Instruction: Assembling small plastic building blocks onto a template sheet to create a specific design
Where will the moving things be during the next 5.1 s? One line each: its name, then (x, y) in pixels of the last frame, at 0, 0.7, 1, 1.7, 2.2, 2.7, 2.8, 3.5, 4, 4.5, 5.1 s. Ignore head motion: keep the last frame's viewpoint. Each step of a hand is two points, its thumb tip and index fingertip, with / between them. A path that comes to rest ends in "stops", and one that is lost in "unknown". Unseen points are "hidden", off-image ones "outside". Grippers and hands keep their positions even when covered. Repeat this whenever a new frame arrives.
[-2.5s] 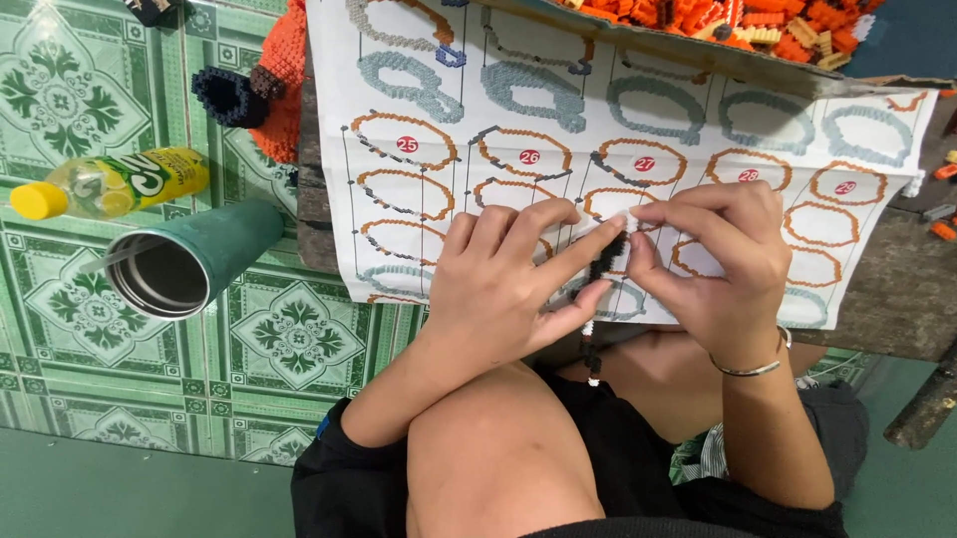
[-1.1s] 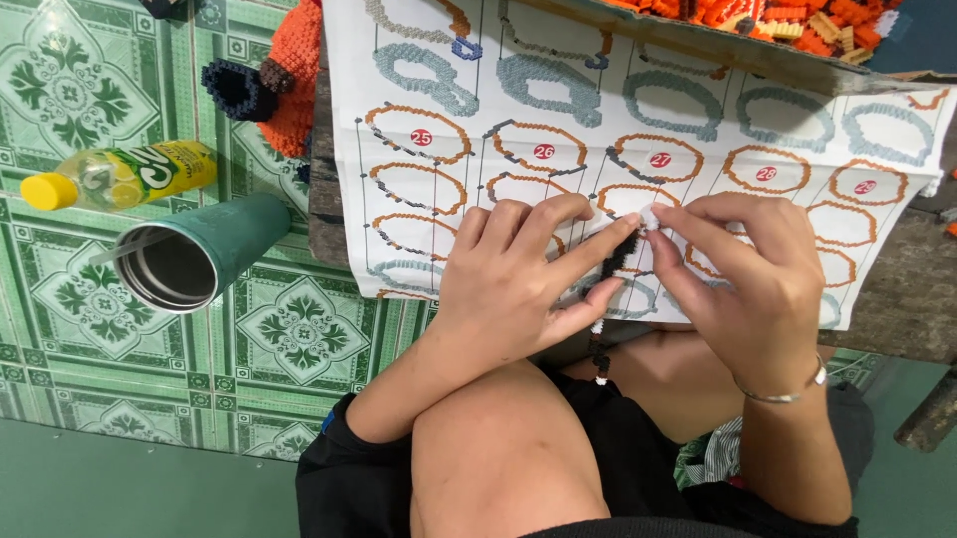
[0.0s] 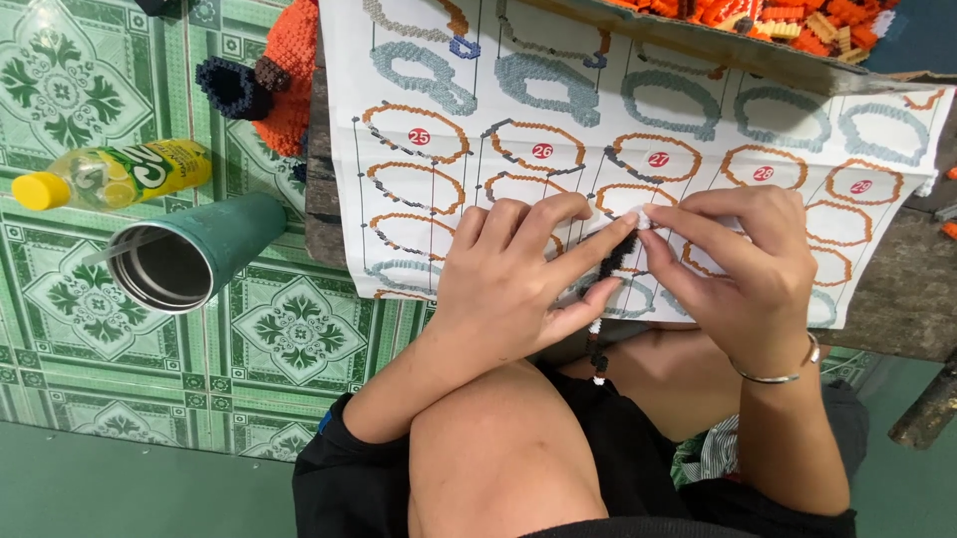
black, white and orange block strip: (603, 287) (603, 287) (606, 283) (611, 273) (576, 261) (556, 257) (541, 226) (542, 214) (541, 210) (566, 243) (548, 241)
small white block: (643, 218) (638, 223) (642, 216) (628, 179) (581, 173) (536, 166) (524, 112) (514, 92) hidden hidden hidden
small white block: hidden hidden hidden outside outside (764, 244) (764, 253) outside hidden hidden hidden
left hand: (613, 264)/(629, 204) (614, 264)/(628, 205) (615, 268)/(632, 208) (617, 244)/(622, 199) (625, 307)/(598, 195) (614, 299)/(582, 201) (599, 256)/(550, 167) (592, 242)/(553, 165) (586, 243)/(550, 165) (597, 276)/(561, 167) (585, 280)/(526, 149)
right hand: (651, 233)/(659, 211) (651, 233)/(649, 214) (649, 235)/(665, 205) outside outside (753, 271)/(781, 237) (754, 276)/(785, 241) outside (923, 208)/outside outside outside

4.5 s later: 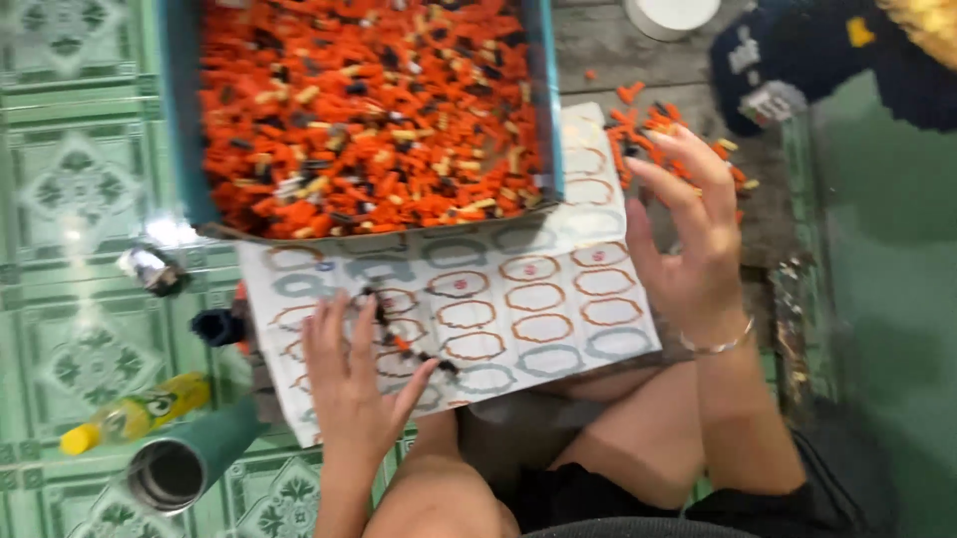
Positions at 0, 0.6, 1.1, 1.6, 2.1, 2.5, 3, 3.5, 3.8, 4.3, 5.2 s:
black, white and orange block strip: (399, 342) (380, 344) (386, 336) (391, 338) (392, 336) (394, 337) (394, 338) (393, 339) (418, 337) (440, 335) (453, 339)
small white block: hidden (395, 62) (427, 213) (456, 345) (453, 363) (453, 366) (446, 359) (444, 356) hidden hidden hidden
left hand: (436, 357)/(372, 302) (414, 360)/(348, 299) (428, 345)/(359, 293) (444, 346)/(385, 289) (450, 341)/(382, 281) (447, 340)/(383, 281) (449, 343)/(383, 281) (448, 343)/(381, 283) (445, 349)/(376, 290) (422, 331)/(415, 272) (460, 378)/(439, 322)
right hand: (631, 205)/(634, 163) (406, 69)/(403, 51) (425, 170)/(436, 176) (473, 361)/(449, 333) (470, 371)/(451, 350) (469, 371)/(454, 353) (465, 375)/(442, 355) (458, 380)/(442, 357) (477, 354)/(466, 332) (462, 341)/(441, 282) (505, 316)/(479, 284)

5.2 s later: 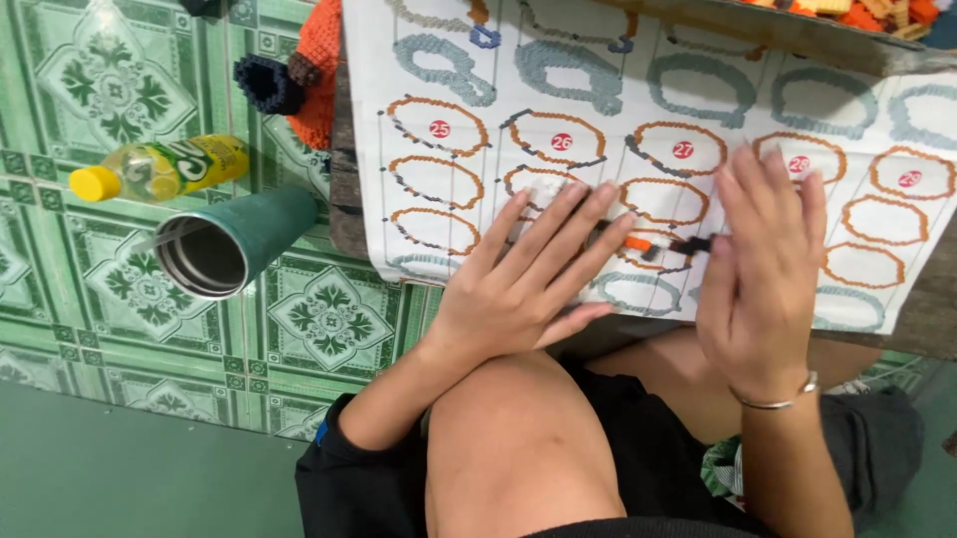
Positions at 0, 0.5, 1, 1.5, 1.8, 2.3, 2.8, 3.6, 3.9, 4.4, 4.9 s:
black, white and orange block strip: (636, 242) (619, 244) (607, 249) (607, 247) (608, 248) (619, 250) (568, 228) (556, 220) (548, 224) (573, 252) (584, 224)
small white block: hidden (543, 189) (531, 196) (528, 199) (529, 201) (532, 206) (533, 209) (522, 195) hidden hidden hidden
left hand: (621, 297)/(627, 212) (616, 297)/(642, 238) (610, 307)/(628, 238) (609, 295)/(623, 235) (607, 296)/(624, 237) (626, 318)/(662, 283) (699, 255)/(741, 229) (670, 249)/(690, 228) (680, 272)/(709, 239) (753, 299)/(775, 280) (735, 274)/(755, 244)
right hand: (722, 234)/(717, 173) (619, 304)/(675, 240) (720, 268)/(746, 236) (721, 255)/(738, 219) (727, 257)/(750, 223) (721, 248)/(741, 229) (740, 253)/(745, 239) (722, 257)/(739, 242) (713, 266)/(723, 252) outside outside

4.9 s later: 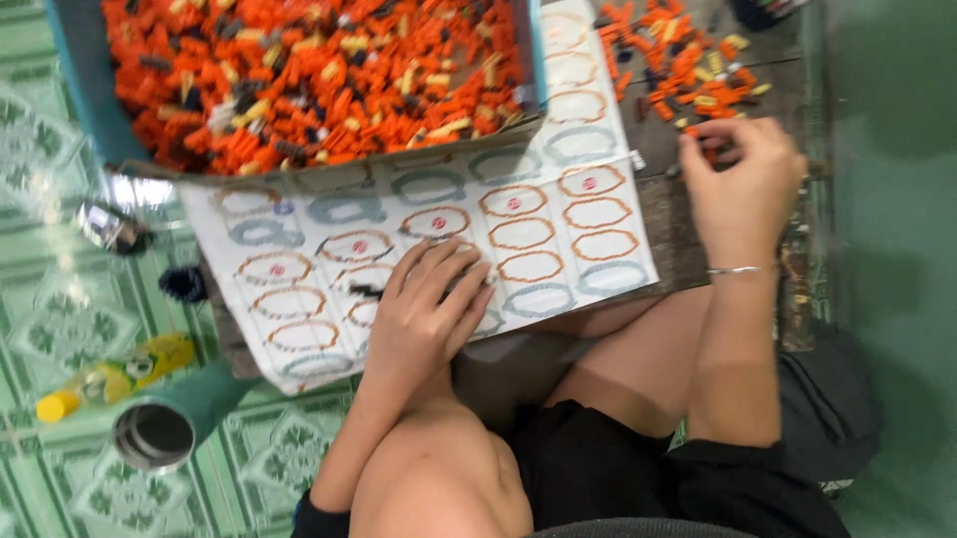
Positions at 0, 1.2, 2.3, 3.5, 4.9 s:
small orange block: (694, 131) (512, 269) (507, 270) (495, 273) (484, 271)
left hand: (489, 286)/(483, 264) (460, 282)/(459, 267) (455, 283)/(454, 271) (456, 285)/(456, 274) (469, 278)/(463, 270)
right hand: (689, 144)/(703, 137) (525, 281)/(517, 260) (518, 282)/(512, 262) (507, 284)/(504, 266) (727, 165)/(732, 160)

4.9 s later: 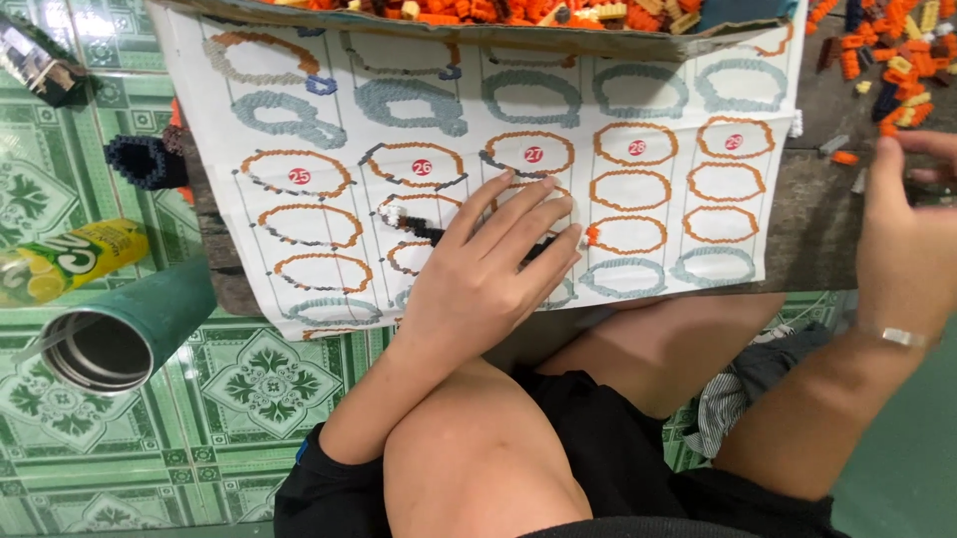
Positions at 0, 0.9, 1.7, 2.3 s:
small orange block: (888, 130) (605, 237) stops
right hand: (887, 151)/(898, 147) (618, 246)/(621, 238) (618, 253)/(615, 235) (619, 258)/(609, 238)

